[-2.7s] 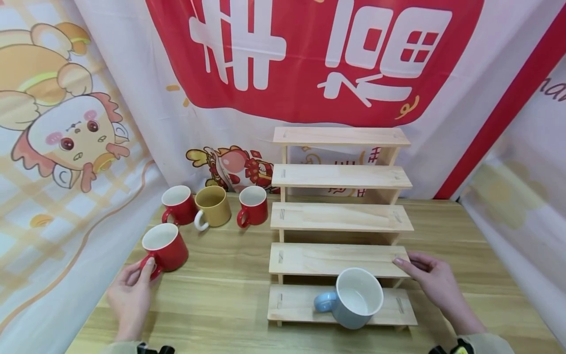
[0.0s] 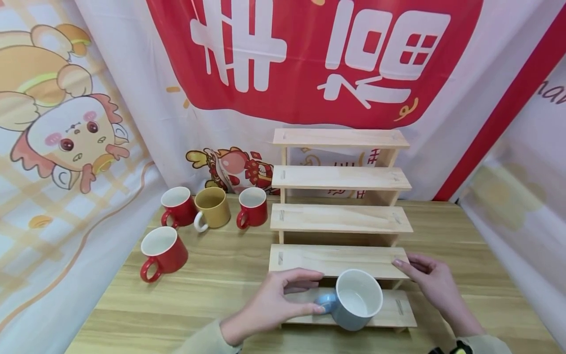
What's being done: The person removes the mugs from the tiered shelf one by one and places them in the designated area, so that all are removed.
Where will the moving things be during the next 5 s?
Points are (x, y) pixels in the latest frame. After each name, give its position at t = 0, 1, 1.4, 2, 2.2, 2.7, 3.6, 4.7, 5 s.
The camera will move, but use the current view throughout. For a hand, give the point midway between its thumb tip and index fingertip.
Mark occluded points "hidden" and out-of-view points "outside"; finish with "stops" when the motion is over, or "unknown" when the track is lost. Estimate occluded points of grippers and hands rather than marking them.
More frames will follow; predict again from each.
light blue mug: (356, 300) (357, 299) (357, 300) (357, 300) (357, 299) (352, 296) (291, 258) (213, 235) (206, 244)
left hand: (318, 290) (327, 298) (327, 298) (327, 299) (327, 299) (321, 296) (262, 265) (191, 247) (186, 255)

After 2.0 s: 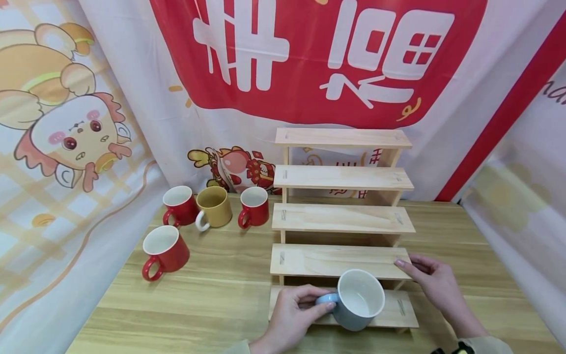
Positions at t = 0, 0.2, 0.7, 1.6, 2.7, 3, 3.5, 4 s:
light blue mug: (358, 300) (358, 299) (353, 297) (292, 258) (215, 235) (207, 243) (199, 249) (196, 250)
left hand: (329, 299) (329, 299) (323, 296) (264, 264) (193, 246) (188, 254) (182, 262) (181, 264)

